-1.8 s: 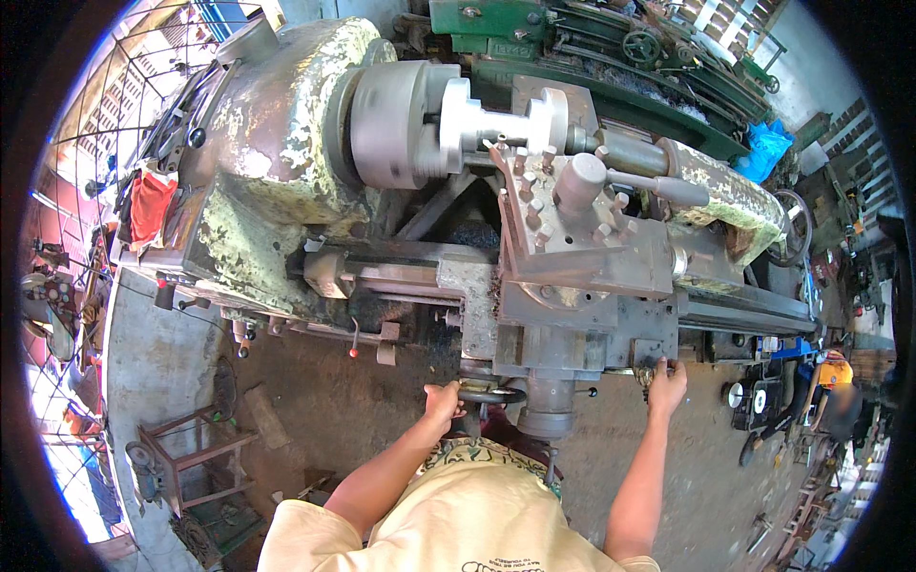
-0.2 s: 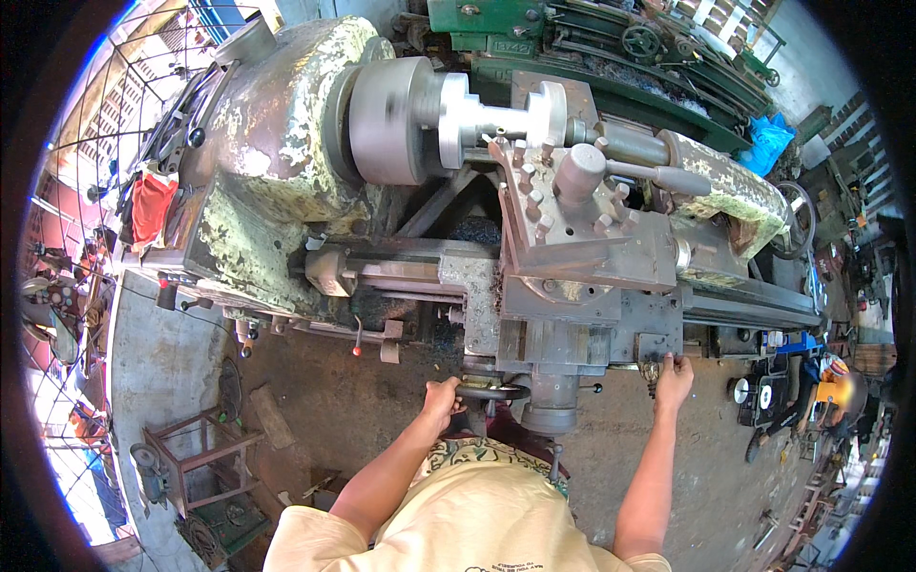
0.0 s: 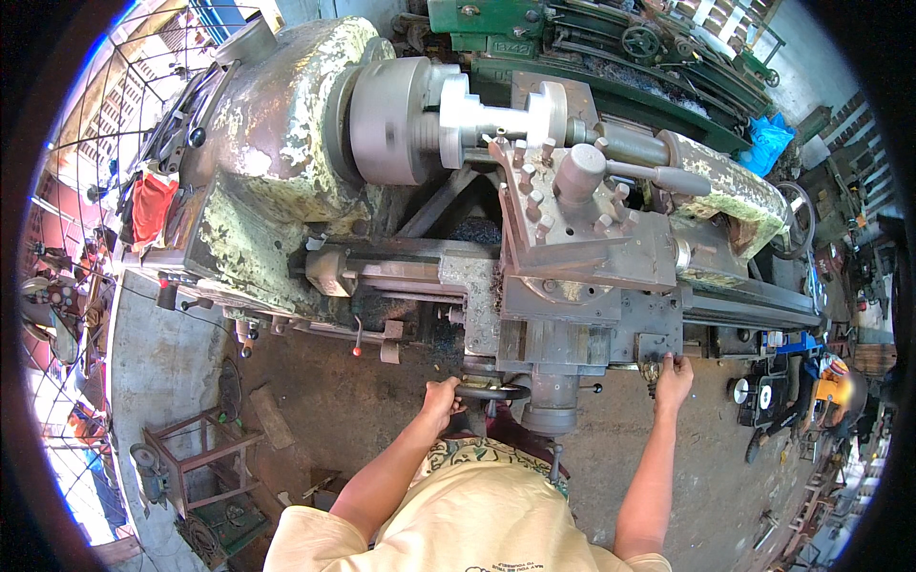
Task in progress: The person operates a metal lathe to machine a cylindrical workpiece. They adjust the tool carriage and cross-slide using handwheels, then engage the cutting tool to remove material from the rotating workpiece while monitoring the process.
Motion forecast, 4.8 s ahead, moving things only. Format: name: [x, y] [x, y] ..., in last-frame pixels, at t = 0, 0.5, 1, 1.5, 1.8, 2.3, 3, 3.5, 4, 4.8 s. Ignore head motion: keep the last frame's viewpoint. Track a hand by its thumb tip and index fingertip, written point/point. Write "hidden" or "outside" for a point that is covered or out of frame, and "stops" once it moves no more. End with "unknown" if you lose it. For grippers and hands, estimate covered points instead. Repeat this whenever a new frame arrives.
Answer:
left hand: [458, 379]/[459, 388] [456, 378]/[457, 389] [456, 378]/[454, 383] [472, 396]/[428, 384] [469, 394]/[427, 383] [467, 393]/[426, 384] [463, 393]/[429, 385] [452, 386]/[456, 392] stops
right hand: [669, 355]/[669, 360] [669, 355]/[668, 359] [669, 354]/[669, 360] [669, 354]/[668, 359] [668, 355]/[668, 359] [669, 356]/[669, 360] [674, 359]/[670, 363] [616, 389]/[610, 390] [598, 382]/[591, 381] [607, 386]/[597, 386]

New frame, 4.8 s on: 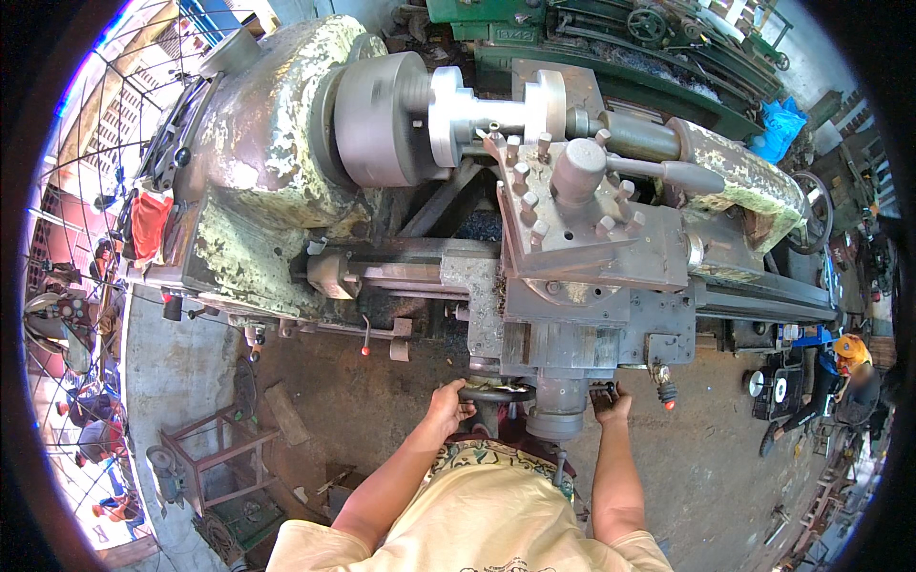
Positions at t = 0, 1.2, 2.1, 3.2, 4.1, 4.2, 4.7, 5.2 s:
right hand: [619, 382]/[609, 383] [675, 394]/[671, 391] [567, 422]/[578, 398] [561, 432]/[566, 401] [565, 434]/[569, 400] [564, 436]/[568, 401] [559, 448]/[563, 407] [561, 443]/[573, 406]

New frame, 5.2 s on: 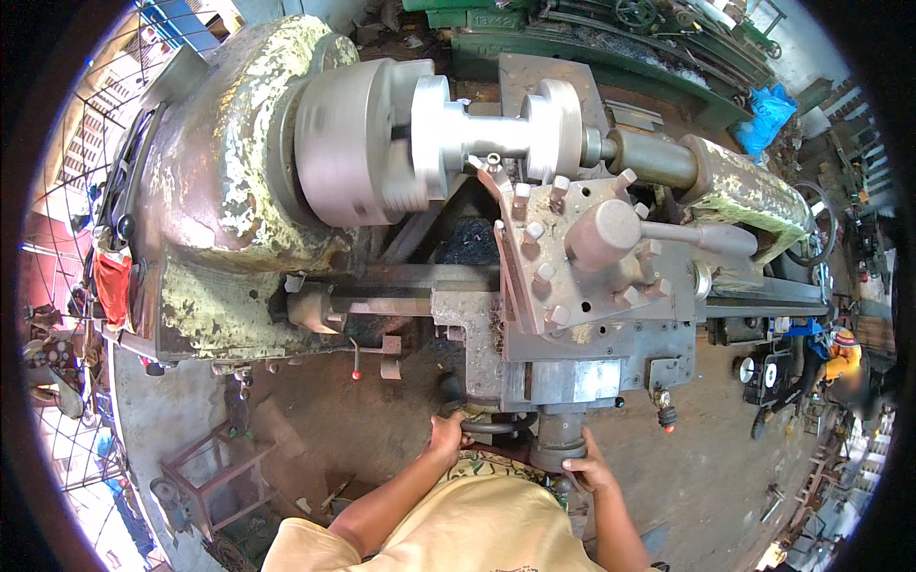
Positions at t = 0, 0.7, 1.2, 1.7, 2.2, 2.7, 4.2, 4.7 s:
cross-slide dial with crank: [557, 453] [558, 452] [560, 447] [559, 447] [559, 447] [553, 447] [547, 420] [531, 427]
left hand: [461, 415]/[458, 420] [460, 414]/[463, 421] [456, 410]/[461, 418] [459, 409]/[461, 420] [458, 407]/[460, 418] [486, 445]/[489, 444] [553, 438]/[546, 420] [551, 445]/[538, 427]
right hand: [563, 466]/[573, 423] [546, 465]/[583, 419] [537, 463]/[585, 427] [533, 459]/[596, 425] [555, 462]/[583, 419] [569, 461]/[572, 423] [608, 394]/[610, 391] [773, 273]/[771, 269]

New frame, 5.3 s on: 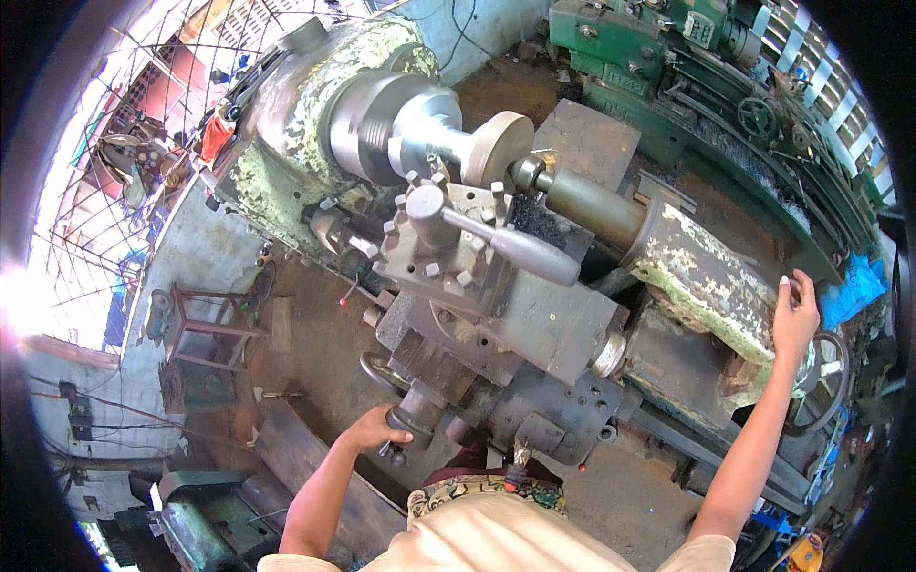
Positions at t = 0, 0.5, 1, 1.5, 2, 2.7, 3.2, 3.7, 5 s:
left hand: [408, 440]/[406, 413] [418, 443]/[396, 409] [424, 445]/[389, 407] [428, 445]/[386, 408] [431, 444]/[386, 409] [418, 446]/[401, 411] [420, 445]/[395, 409] [423, 446]/[392, 412] [430, 446]/[386, 407]

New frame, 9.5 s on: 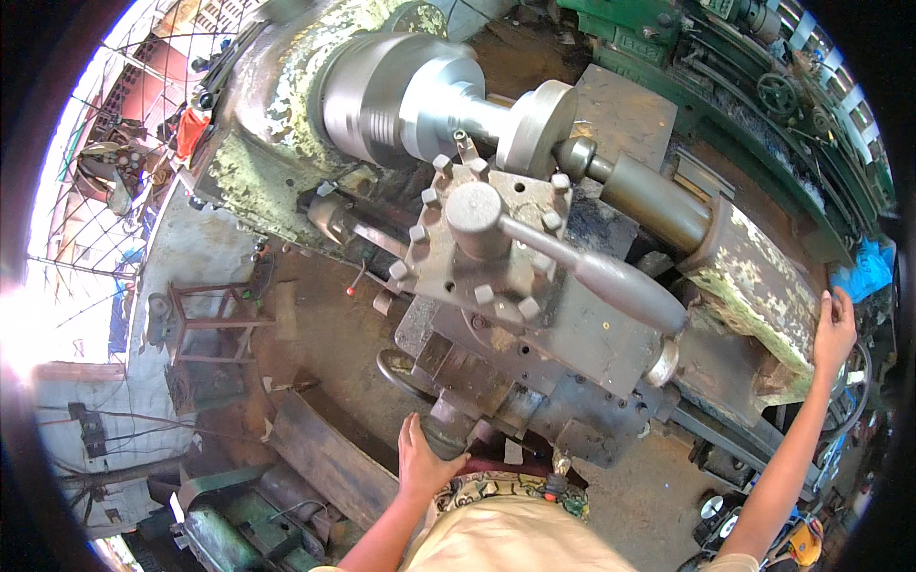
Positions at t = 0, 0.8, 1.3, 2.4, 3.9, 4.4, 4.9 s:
left hand: [463, 457]/[413, 417] [464, 463]/[417, 421] [415, 475]/[431, 461] [413, 373]/[379, 366] [446, 459]/[449, 421] [462, 462]/[424, 422] [443, 452]/[452, 421]

